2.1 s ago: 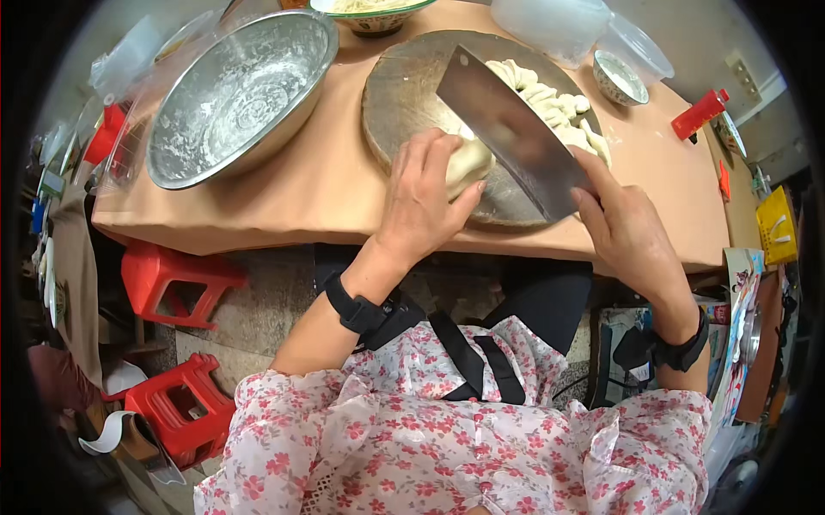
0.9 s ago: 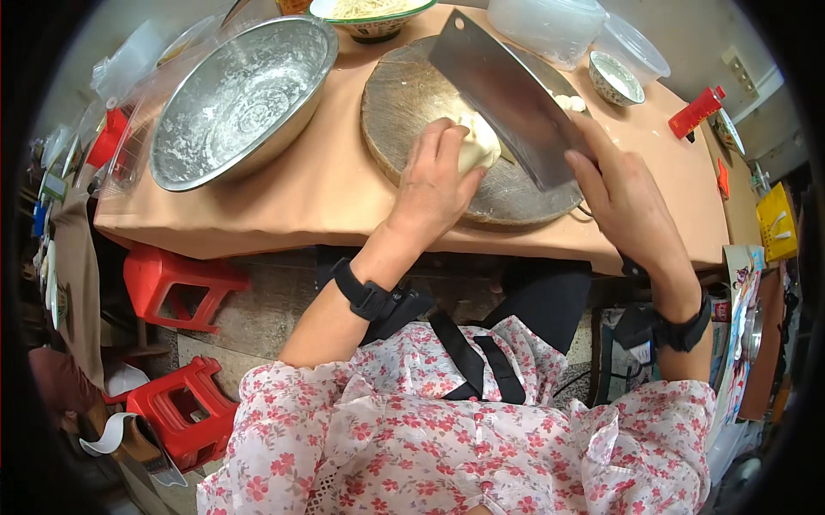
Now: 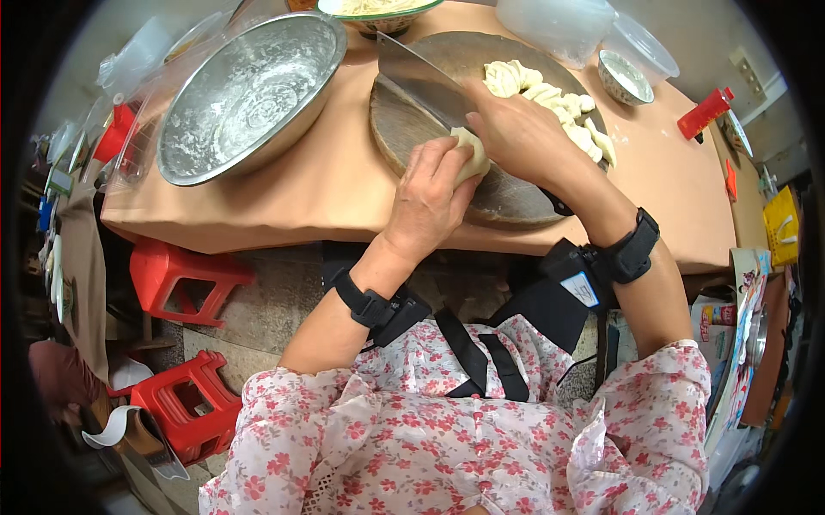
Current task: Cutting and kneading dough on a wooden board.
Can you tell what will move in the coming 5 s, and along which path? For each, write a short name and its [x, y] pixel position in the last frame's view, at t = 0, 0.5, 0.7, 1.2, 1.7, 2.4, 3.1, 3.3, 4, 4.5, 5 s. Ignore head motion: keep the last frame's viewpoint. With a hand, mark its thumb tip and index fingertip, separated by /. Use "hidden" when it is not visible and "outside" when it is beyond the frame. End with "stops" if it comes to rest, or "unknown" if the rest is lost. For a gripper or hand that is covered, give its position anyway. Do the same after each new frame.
steel cleaver with black handle: [441, 93] [505, 142] [499, 142] [433, 104] [487, 114] [421, 109] [487, 164] [471, 160] [557, 87] [620, 133] [587, 128]
pale dough: [468, 154] [466, 162] [465, 163] [461, 158] [465, 156] [461, 164] [497, 119] [492, 120] [473, 116] [519, 111] [501, 113]
left hand: [469, 180]/[469, 150] [462, 187]/[455, 155] [459, 183]/[457, 159] [459, 184]/[460, 161] [456, 183]/[455, 157] [451, 188]/[461, 171] [449, 185]/[450, 173] [447, 187]/[449, 175] [460, 182]/[462, 172] [495, 186]/[505, 169] [493, 185]/[500, 168]
right hand: [473, 118]/[469, 89] [567, 190]/[560, 145] [558, 190]/[551, 147] [469, 128]/[470, 107] [554, 163]/[546, 117] [462, 135]/[455, 101] [551, 208]/[541, 162] [537, 205]/[525, 158] [601, 150]/[603, 117] [638, 175]/[643, 152] [606, 174]/[608, 147]

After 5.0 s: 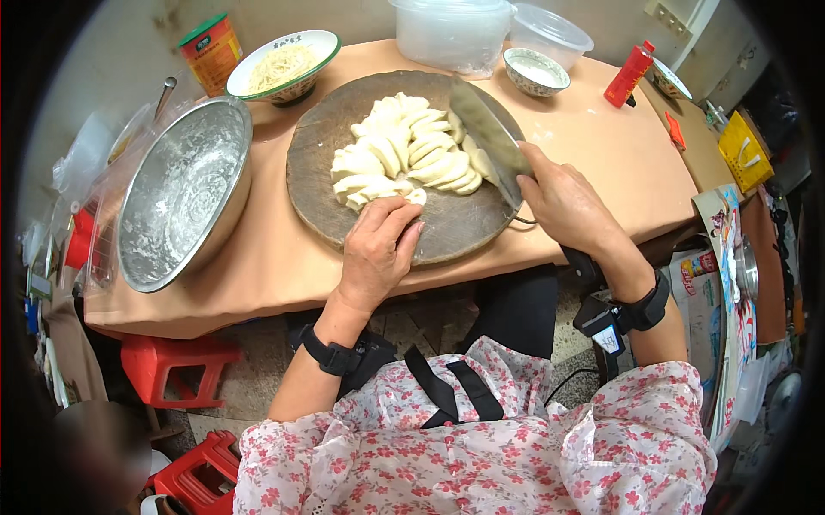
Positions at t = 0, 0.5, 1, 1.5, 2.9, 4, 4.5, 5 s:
steel cleaver with black handle: [492, 142] [509, 94] [503, 82] [467, 91] stops
pale dough: [407, 152] [389, 156] [389, 156] [389, 156] [390, 158] [402, 167] [405, 161] [408, 151]
left hand: [417, 226]/[417, 208] [415, 228]/[417, 209] [417, 232]/[417, 217] [418, 232]/[418, 217] [394, 208]/[381, 177] [393, 194]/[378, 109] [389, 195]/[409, 120] [397, 180]/[401, 116]
right hand: [527, 181]/[525, 150] [546, 137]/[541, 106] [523, 120]/[520, 92] [488, 126]/[479, 109] [407, 174]/[424, 161] [431, 221]/[428, 152] [429, 209]/[417, 154] [445, 145]/[443, 133]

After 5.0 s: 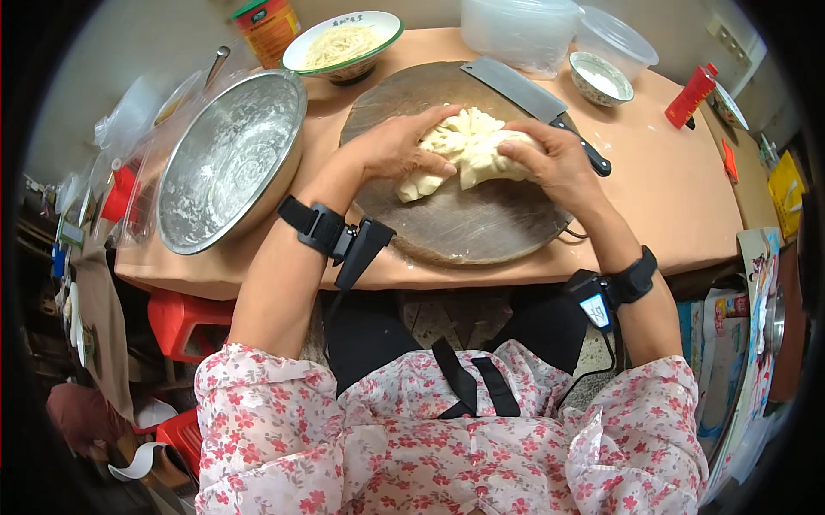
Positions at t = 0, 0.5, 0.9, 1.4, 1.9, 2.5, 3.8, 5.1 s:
pale dough: [464, 148] [456, 143] [444, 154] [438, 164] [450, 160] [476, 183] [467, 174] [463, 170]
left hand: [450, 175]/[460, 110] [440, 146]/[446, 107] [428, 141]/[441, 108] [451, 157]/[457, 116] [442, 173]/[426, 121] [465, 196]/[470, 143] [470, 218]/[473, 129] [488, 193]/[461, 117]
right hand: [502, 147]/[501, 134] [491, 171]/[489, 129] [481, 197]/[475, 173] [468, 186]/[453, 154] [472, 138]/[469, 126] [460, 79]/[462, 106] [483, 121]/[491, 137] [475, 121]/[462, 136]

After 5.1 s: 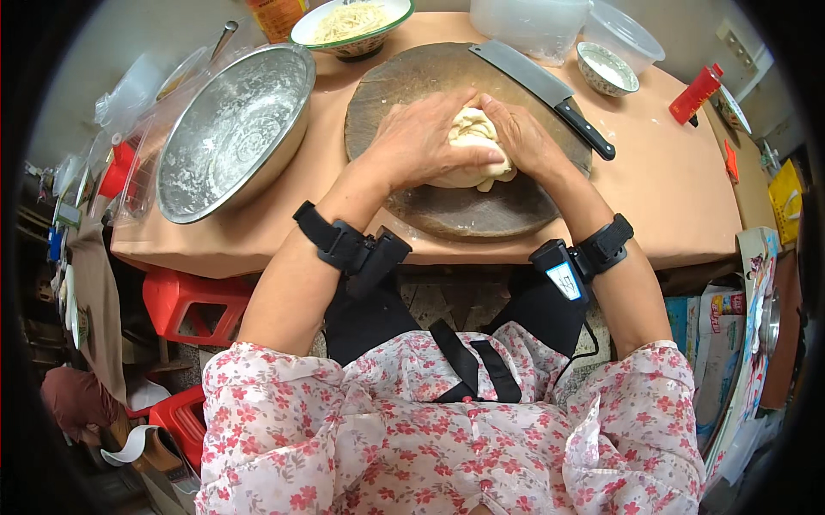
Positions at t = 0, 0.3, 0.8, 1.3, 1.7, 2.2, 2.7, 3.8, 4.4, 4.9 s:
pale dough: [470, 144] [465, 154] [459, 143] [459, 137] [455, 145] [449, 139] [450, 136] [449, 150] [453, 153] [465, 163]
left hand: [495, 166]/[470, 93] [476, 200]/[461, 121] [479, 168]/[454, 111] [474, 148]/[445, 102] [477, 168]/[445, 120] [473, 148]/[432, 112] [465, 135]/[432, 107] [471, 174]/[436, 141] [477, 179]/[443, 130] [472, 193]/[456, 147]
right hand: [484, 97]/[469, 113] [450, 134]/[455, 125] [453, 96]/[471, 115] [455, 95]/[474, 110] [439, 103]/[450, 114] [438, 80]/[454, 100] [446, 90]/[459, 99] [439, 104]/[464, 126] [459, 126]/[474, 131] [466, 130]/[489, 142]

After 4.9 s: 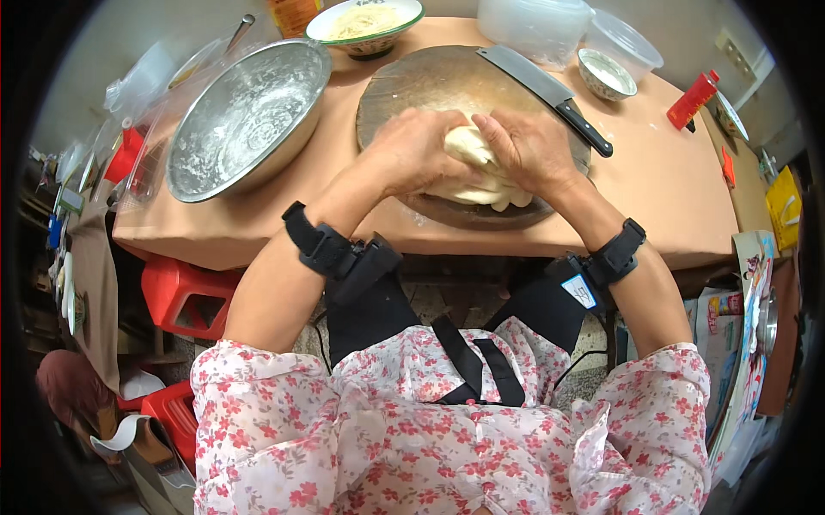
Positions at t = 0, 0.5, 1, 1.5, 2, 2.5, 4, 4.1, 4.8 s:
pale dough: [470, 154] [469, 130] [475, 152] [468, 134] [474, 152] [470, 157] [476, 162] [475, 164] [470, 142]
left hand: [476, 182]/[462, 140] [483, 171]/[462, 108] [482, 194]/[466, 129] [490, 157]/[470, 110] [482, 182]/[466, 133] [470, 195]/[459, 127] [471, 200]/[470, 132] [469, 198]/[469, 133] [492, 148]/[454, 112]
right hand: [472, 122]/[494, 137] [477, 103]/[493, 112] [472, 164]/[480, 126] [474, 100]/[490, 114] [485, 131]/[492, 120] [465, 180]/[479, 129] [466, 170]/[478, 132] [464, 177]/[479, 136] [468, 92]/[484, 109]

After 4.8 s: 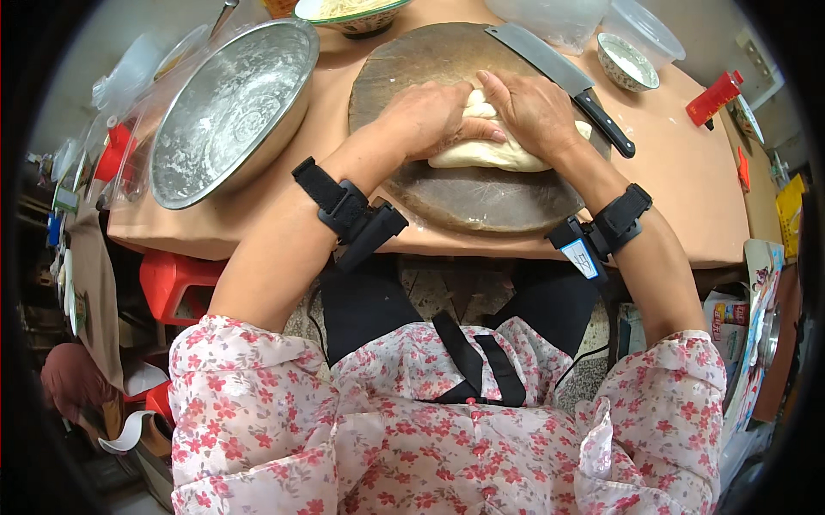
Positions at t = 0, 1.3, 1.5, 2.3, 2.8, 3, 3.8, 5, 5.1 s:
pale dough: [480, 134] [478, 146] [481, 170] [479, 138] [487, 122] [479, 129] [477, 152] [467, 167] [464, 160]
left hand: [504, 143]/[463, 99] [496, 185]/[471, 119] [493, 206]/[482, 133] [508, 151]/[463, 106] [499, 154]/[482, 102] [504, 164]/[487, 103] [486, 190]/[478, 124] [462, 204]/[458, 132] [473, 204]/[459, 138]
right hand: [478, 78]/[496, 97] [490, 118]/[503, 123] [495, 153]/[502, 123] [489, 83]/[497, 111] [498, 82]/[513, 99] [496, 91]/[503, 103] [487, 160]/[498, 129] [448, 185]/[483, 152] [450, 158]/[484, 144]

